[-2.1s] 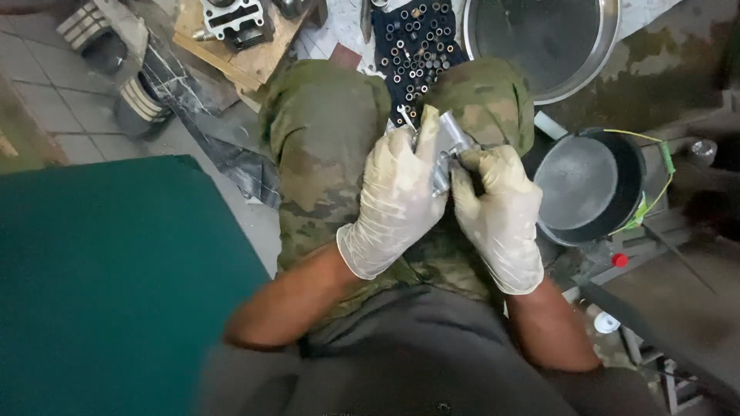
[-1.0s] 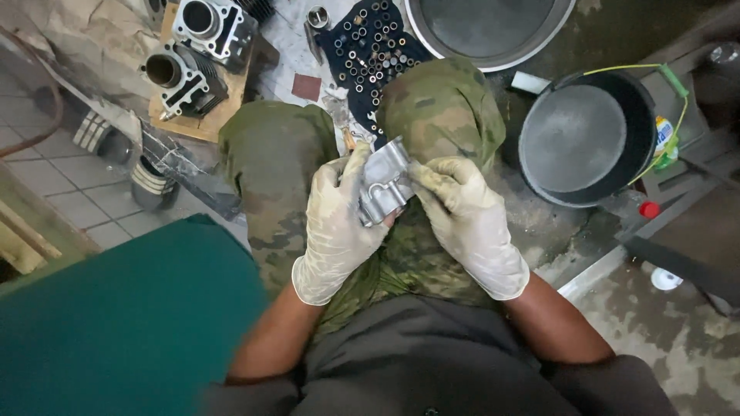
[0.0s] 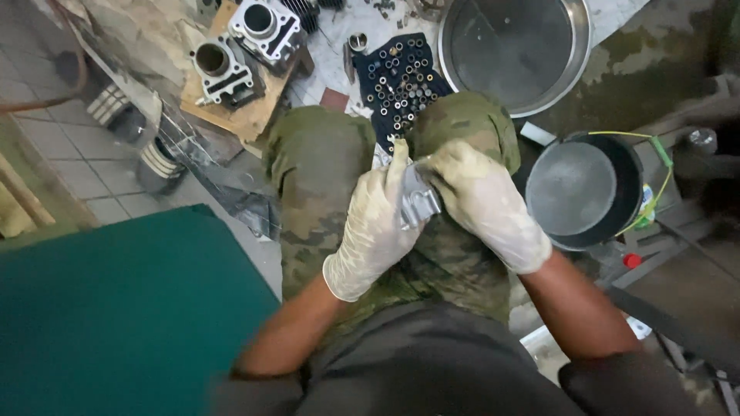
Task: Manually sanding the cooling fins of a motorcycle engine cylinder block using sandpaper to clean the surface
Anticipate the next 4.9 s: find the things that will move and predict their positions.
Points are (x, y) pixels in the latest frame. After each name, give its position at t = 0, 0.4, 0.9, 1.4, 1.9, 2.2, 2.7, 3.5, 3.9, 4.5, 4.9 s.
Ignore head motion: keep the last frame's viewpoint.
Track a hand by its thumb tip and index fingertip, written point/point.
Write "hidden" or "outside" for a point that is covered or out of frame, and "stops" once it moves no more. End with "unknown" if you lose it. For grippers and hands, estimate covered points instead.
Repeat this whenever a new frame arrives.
finned aluminium cylinder block: (414, 196) (416, 197) (416, 195) (414, 200) (414, 198) (414, 204) (407, 207) (419, 203) (427, 198) (422, 222) (442, 236)
folded grey sandpaper strip: (421, 166) (415, 162) (432, 181) (407, 175) (420, 171) hidden hidden (506, 127) (490, 200) (494, 243) (493, 242)
left hand: (418, 206)/(402, 145) (422, 210)/(402, 145) (420, 212)/(398, 147) (423, 215)/(396, 140) (417, 215)/(390, 147) (420, 244)/(390, 162) (409, 245)/(386, 170) (411, 231)/(396, 169) (429, 244)/(408, 164) (433, 249)/(403, 199) (451, 269)/(419, 212)
right hand: (430, 180)/(425, 170) (429, 172)/(424, 163) (441, 192)/(440, 182) (412, 186)/(413, 174) (434, 193)/(426, 179) (435, 200)/(429, 186) (434, 195)/(415, 197) (507, 137)/(505, 125) (496, 208)/(497, 196) (498, 245)/(498, 234) (507, 238)/(504, 228)

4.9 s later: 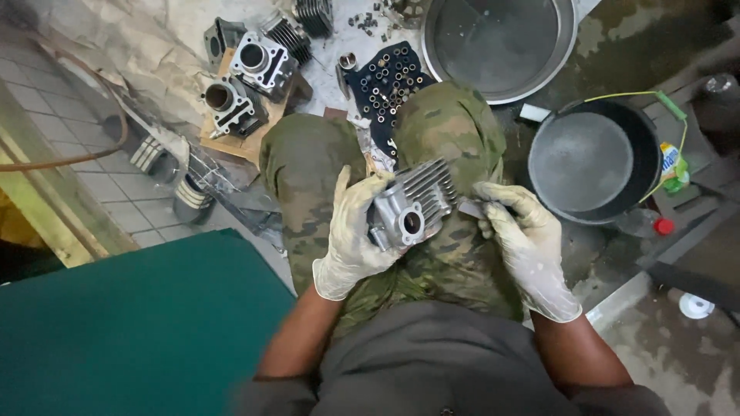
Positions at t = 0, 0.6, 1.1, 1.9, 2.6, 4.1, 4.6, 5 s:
finned aluminium cylinder block: (412, 205) (408, 199) (347, 231) (239, 256) (168, 303) hidden hidden hidden
folded grey sandpaper strip: (472, 208) (460, 211) (417, 235) (310, 332) (389, 141) (382, 150) stops
flat metal file: hidden hidden hidden hidden (333, 156) hidden (329, 137) (329, 130)
left hand: (425, 236)/(386, 185) (416, 244)/(378, 180) (349, 286)/(305, 206) (186, 252)/(185, 219) (110, 299)/(109, 279) unknown
right hand: (484, 203)/(481, 194) (459, 215)/(462, 202) (425, 236)/(429, 231) (330, 318)/(314, 313) (388, 137)/(396, 139) (343, 157)/(350, 159) (335, 153)/(347, 155) (340, 146)/(346, 145)

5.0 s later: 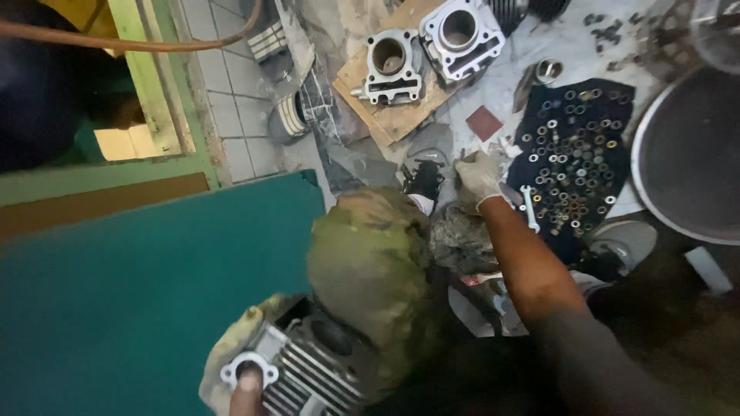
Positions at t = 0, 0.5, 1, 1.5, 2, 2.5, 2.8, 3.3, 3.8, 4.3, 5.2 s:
finned aluminium cylinder block: hidden (377, 370) outside (402, 379) (377, 352) (372, 353) (360, 352) (352, 352) (348, 353) (356, 353) (359, 355)
flat metal file: (466, 157) (522, 297) outside outside outside outside outside outside outside outside outside
right hand: (459, 163)/(465, 163) (545, 228)/(538, 191) outside outside/(516, 388) (457, 361)/(448, 333) (431, 357)/(430, 335) (438, 346)/(429, 322) (469, 348)/(462, 325) (429, 366)/(439, 347) (425, 353)/(424, 335) (420, 350)/(423, 338)

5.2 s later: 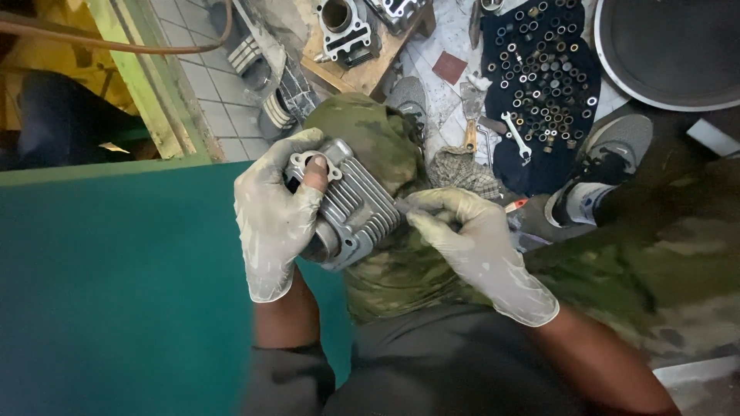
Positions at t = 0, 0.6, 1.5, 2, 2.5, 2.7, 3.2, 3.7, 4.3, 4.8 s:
flat metal file: (421, 210) (411, 209) (415, 210) (397, 188) (448, 210) (440, 218) (419, 208) (410, 209) stops
left hand: (323, 157)/(317, 137) (324, 162)/(321, 142) (321, 163)/(318, 143) (320, 164)/(315, 143) stops
right hand: (415, 216)/(415, 205) (409, 223)/(413, 216) (410, 214)/(404, 203) (386, 194)/(381, 180) (447, 191)/(433, 169) (432, 214)/(425, 167) (430, 218)/(422, 193) (400, 213)/(391, 193) (391, 216)/(392, 188) (397, 216)/(397, 202)

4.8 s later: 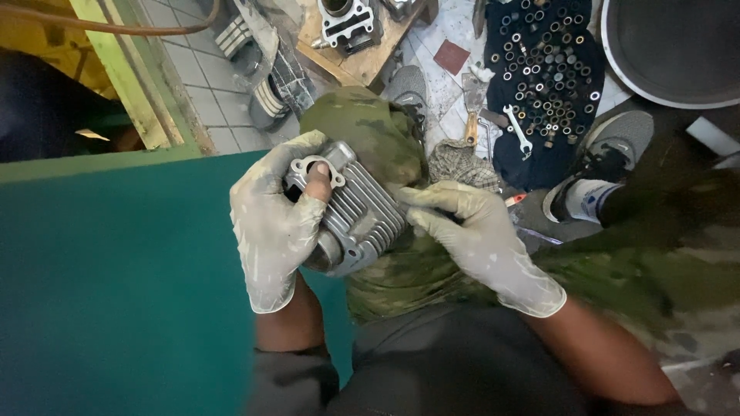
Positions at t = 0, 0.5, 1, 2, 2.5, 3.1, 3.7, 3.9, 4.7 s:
flat metal file: (422, 209) (426, 207) (427, 209) (423, 213) (422, 209) (419, 216) (407, 207) (426, 236) (421, 241)
left hand: (323, 165)/(318, 140) (327, 164)/(321, 142) (325, 165)/(318, 140) (324, 165)/(318, 143) (325, 165)/(318, 143) (326, 165)/(317, 145) (323, 163)/(316, 141) (330, 165)/(320, 142) (335, 174)/(329, 149)
right hand: (407, 218)/(407, 203) (415, 212)/(406, 200) (404, 217)/(404, 198) (412, 215)/(403, 204) (424, 214)/(410, 192) (412, 221)/(402, 206) (402, 209)/(385, 193) (420, 238)/(410, 222) (412, 250)/(410, 240)

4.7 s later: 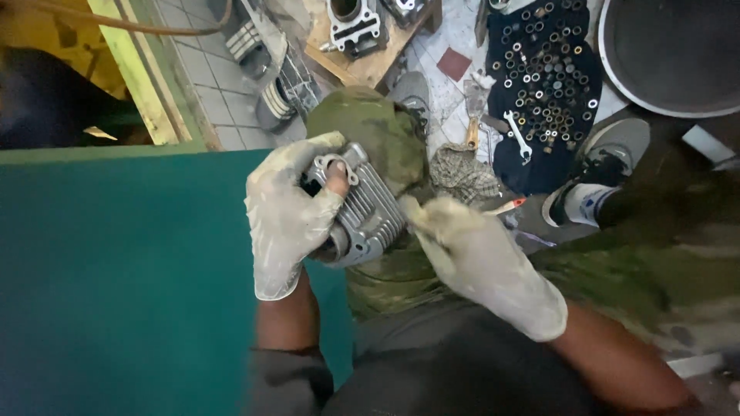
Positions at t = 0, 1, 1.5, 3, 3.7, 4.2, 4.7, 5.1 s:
flat metal file: (425, 232) (447, 239) (449, 229) (428, 211) (426, 210) (422, 207) (415, 222) (417, 235)
left hand: (345, 163)/(339, 139) (340, 165)/(337, 142) (342, 166)/(334, 144) (345, 164)/(334, 143) (343, 166)/(334, 145) (341, 167)/(331, 143) (344, 175)/(334, 154) (335, 170)/(326, 155)
right hand: (416, 241)/(415, 232) (454, 248)/(441, 232) (447, 237)/(455, 216) (418, 214)/(413, 199) (414, 207)/(412, 196) (412, 209)/(407, 202) (407, 219)/(395, 208) (420, 242)/(406, 223)

